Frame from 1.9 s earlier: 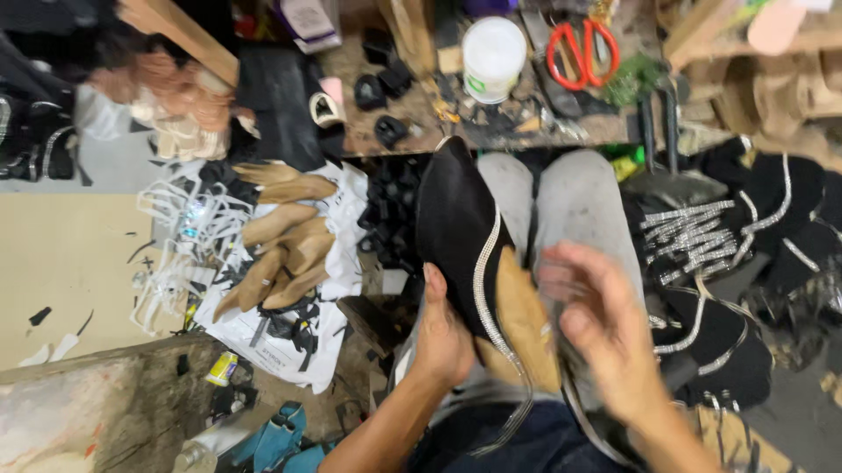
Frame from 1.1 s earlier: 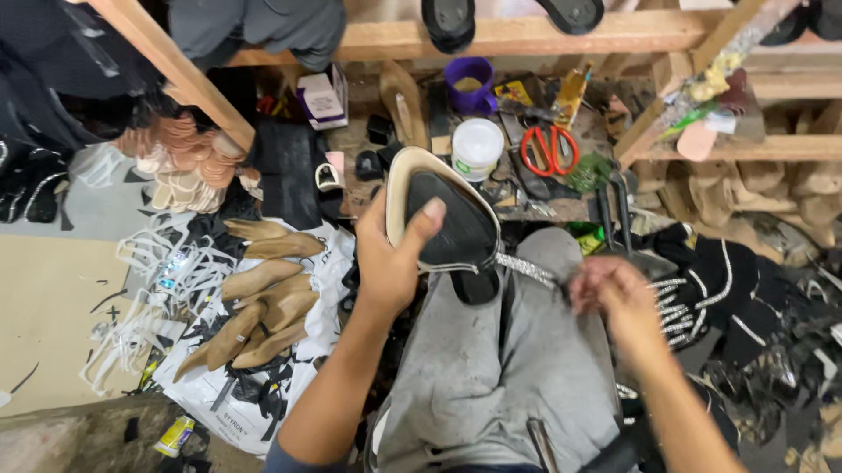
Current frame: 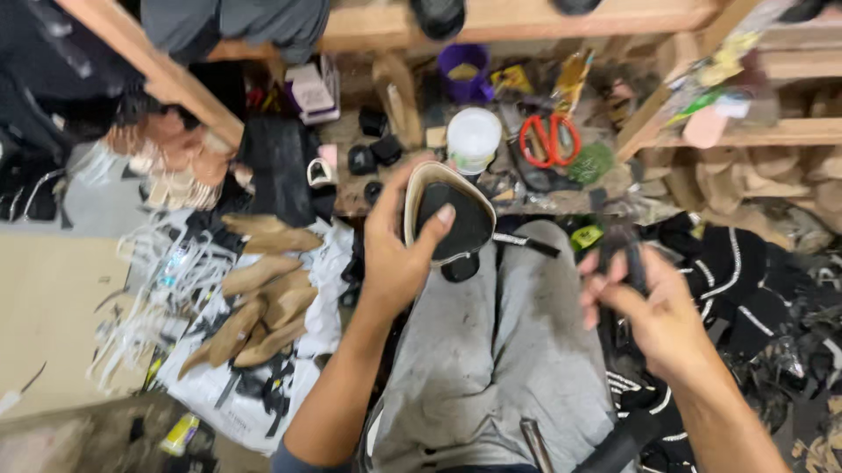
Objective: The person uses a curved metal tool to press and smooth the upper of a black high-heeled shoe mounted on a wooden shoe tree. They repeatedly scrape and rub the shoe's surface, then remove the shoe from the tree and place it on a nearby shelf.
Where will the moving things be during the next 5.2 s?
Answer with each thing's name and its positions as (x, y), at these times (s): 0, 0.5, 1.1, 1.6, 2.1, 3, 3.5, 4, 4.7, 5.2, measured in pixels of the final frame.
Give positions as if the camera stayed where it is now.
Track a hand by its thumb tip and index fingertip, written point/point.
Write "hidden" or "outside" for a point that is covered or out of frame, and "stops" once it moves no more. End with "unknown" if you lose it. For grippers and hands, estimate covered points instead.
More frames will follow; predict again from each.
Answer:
black rhinestone-trimmed shoe on wooden last: (451, 221) (506, 240) (416, 193) (397, 195) (425, 204) (508, 254) (481, 244) (470, 254) (512, 335) (507, 336)
black-handled lasting pliers: (621, 265) (570, 288) (516, 230) (474, 247) (509, 264) (558, 275) (510, 267) (489, 271) (548, 307) (537, 385)
left hand: (448, 213)/(436, 175) (504, 245)/(503, 200) (394, 164)/(379, 140) (367, 171)/(351, 151) (413, 187)/(396, 159) (508, 265)/(519, 220) (475, 245)/(479, 195) (459, 235)/(482, 208) (514, 311)/(518, 268) (510, 324)/(510, 278)
right hand: (595, 284)/(610, 273) (572, 325)/(548, 291) (483, 257)/(509, 235) (448, 259)/(478, 245) (484, 262)/(507, 259) (558, 313)/(568, 291) (506, 301)/(528, 284) (503, 303)/(508, 286) (548, 321)/(552, 321) (559, 404)/(548, 399)

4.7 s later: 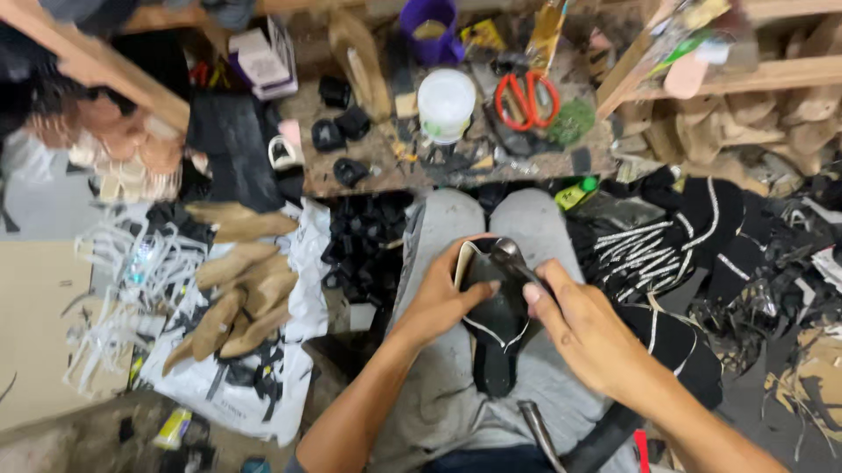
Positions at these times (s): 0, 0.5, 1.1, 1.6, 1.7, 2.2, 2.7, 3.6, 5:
black rhinestone-trimmed shoe on wooden last: (495, 309) (490, 311) (502, 236) (477, 248) (475, 247) (488, 250) (513, 273) (493, 261) (516, 248)
black-handled lasting pliers: (529, 279) (523, 357) hidden hidden hidden hidden (525, 415) (506, 350) (518, 329)
left hand: (495, 284)/(496, 239) (492, 299)/(489, 251) (394, 227)/(490, 180) (392, 240)/(514, 231) (390, 242)/(510, 217) (411, 209)/(421, 211) (421, 278)/(420, 233) (452, 307)/(454, 278) (473, 258)/(493, 226)
right hand: (530, 293)/(534, 292) (546, 375)/(534, 370) (527, 376)/(554, 287) (476, 355)/(522, 305) (477, 355)/(521, 305) (496, 356)/(543, 317) (660, 266)/(566, 286) (503, 373)/(492, 361) (489, 339)/(504, 332)

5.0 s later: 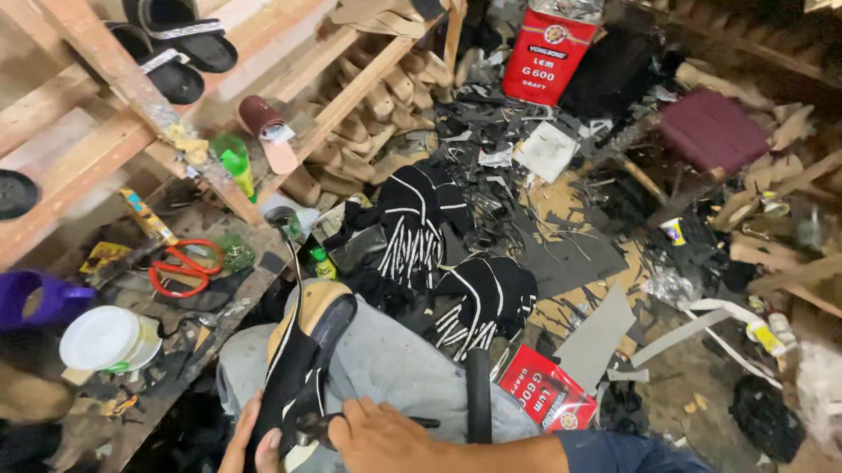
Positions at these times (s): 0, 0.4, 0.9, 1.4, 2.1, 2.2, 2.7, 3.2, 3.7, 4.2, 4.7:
black rhinestone-trimmed shoe on wooden last: (297, 368) (326, 348) (247, 405) (214, 424) (213, 428) (220, 422) (231, 408) (226, 399) (229, 397) (193, 428) (222, 407)
black-handled lasting pliers: (345, 428) (360, 413) (363, 428) (339, 372) (291, 373) (296, 374) (303, 360) (305, 357) (289, 351) (408, 463) outside
left hand: (276, 413)/(259, 378) (313, 407)/(282, 371) (239, 442)/(174, 419) (248, 372)/(212, 347) (252, 395)/(217, 368) (255, 392)/(223, 363) (260, 359)/(242, 343) (269, 380)/(230, 342) (270, 375)/(234, 337) (196, 432)/(149, 388) outside/(181, 382)
right hand: (349, 453)/(353, 434) (362, 436)/(375, 415) (354, 448)/(353, 425) (322, 373)/(324, 375) (302, 398)/(308, 370) (306, 401)/(310, 375) (311, 386)/(314, 358) (301, 372)/(310, 359) (285, 349)/(283, 354) (376, 448)/(369, 443) (327, 469)/(304, 380)

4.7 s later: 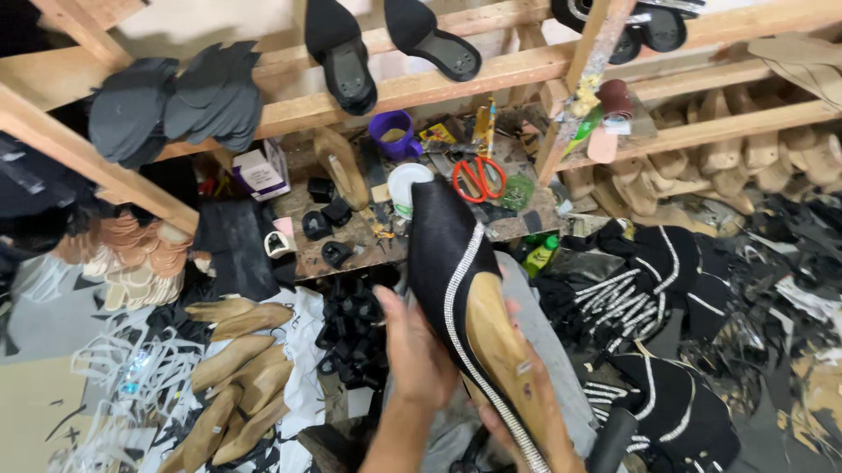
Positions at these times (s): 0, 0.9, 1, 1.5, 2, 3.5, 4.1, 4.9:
black rhinestone-trimmed shoe on wooden last: (471, 302) (387, 231) (394, 220) (446, 291) (443, 294) (447, 285) (448, 288) (451, 296)
black-handled lasting pliers: (474, 460) (492, 464) (490, 461) (521, 330) (498, 306) (499, 290) (493, 366) (506, 453)
curved metal hammer with black handle: (609, 444) (609, 444) (609, 444) (609, 444) (609, 444) (609, 444) (609, 444) outside
left hand: (377, 288)/(470, 264) (402, 284)/(331, 216) (411, 276)/(326, 205) (463, 321)/(445, 259) (450, 303)/(449, 264) (473, 278)/(467, 250) (480, 276)/(472, 246) (464, 322)/(455, 263)
right hand: (490, 412)/(516, 335) (485, 449)/(471, 422) (485, 451)/(472, 434) (519, 347)/(505, 331) (525, 352)/(505, 313) (515, 313)/(510, 296) (481, 394)/(478, 364) outside

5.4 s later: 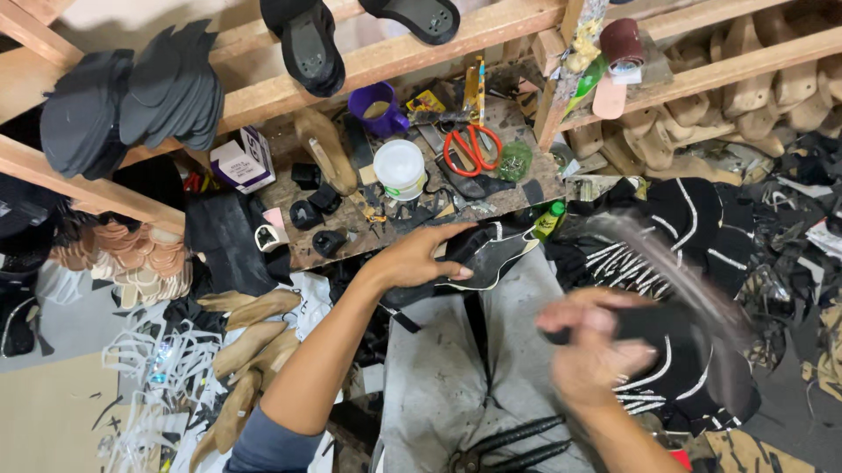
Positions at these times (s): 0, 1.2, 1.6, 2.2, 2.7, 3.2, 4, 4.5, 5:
black rhinestone-trimmed shoe on wooden last: (460, 260) (458, 255) (456, 251) (461, 257) (483, 244) (435, 277) (452, 280) (453, 279) (457, 272)
black-handled lasting pliers: (508, 449) (508, 449) (508, 449) (508, 449) (508, 449) (483, 414) (477, 348) (461, 347) (471, 337)
curved metal hammer with black handle: (658, 315) (526, 294) (508, 292) (559, 268) (554, 357) (549, 462) stops
left hand: (465, 276)/(474, 226) (452, 290)/(464, 215) (458, 287)/(473, 210) (456, 293)/(467, 220) (499, 257)/(487, 203) (413, 319)/(392, 295) (435, 339)/(440, 287) (432, 343)/(441, 291) (437, 319)/(437, 279)
right hand: (587, 292)/(600, 280) (504, 305)/(514, 290) (494, 310)/(501, 292) (538, 304)/(548, 305) (556, 414)/(553, 393) (496, 399)/(500, 383) (478, 363)/(486, 356) (474, 373)/(483, 355) (487, 355)/(493, 343)

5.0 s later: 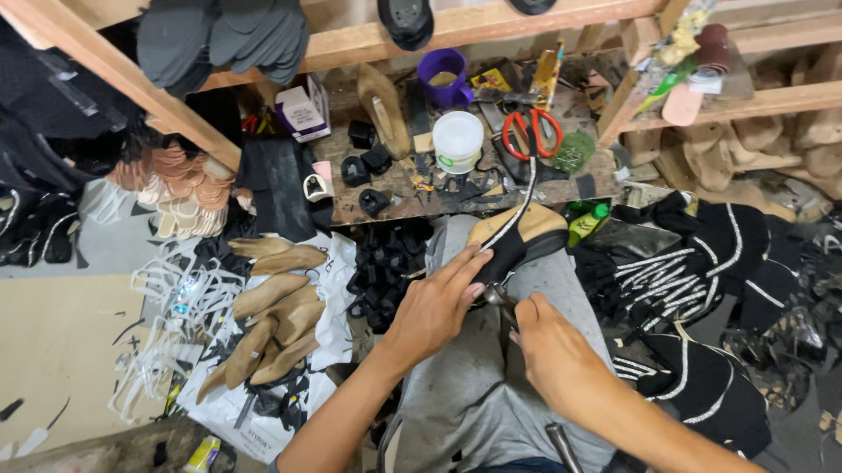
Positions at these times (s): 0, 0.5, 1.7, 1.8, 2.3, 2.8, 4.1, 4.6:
black rhinestone-trimmed shoe on wooden last: (507, 247) (507, 246) (508, 246) (503, 251) (522, 267) (511, 262) (517, 303) (453, 290)
black-handled lasting pliers: (508, 313) (512, 307) (518, 430) stops
curved metal hammer with black handle: (564, 448) (564, 448) hidden hidden (783, 335) (526, 319) (625, 397) (625, 397)
left hand: (478, 289)/(485, 251) (485, 281)/(488, 241) (501, 294)/(493, 231) (477, 301)/(475, 239) (494, 304)/(493, 268) (485, 303)/(487, 269) (443, 307)/(472, 289) (383, 254)/(454, 238)
right hand: (518, 335)/(527, 324) (528, 330)/(531, 314) (616, 436)/(603, 401) (614, 445)/(604, 415) (647, 339)/(652, 328) (543, 346)/(544, 315) (610, 314)/(604, 292) (473, 362)/(485, 310)

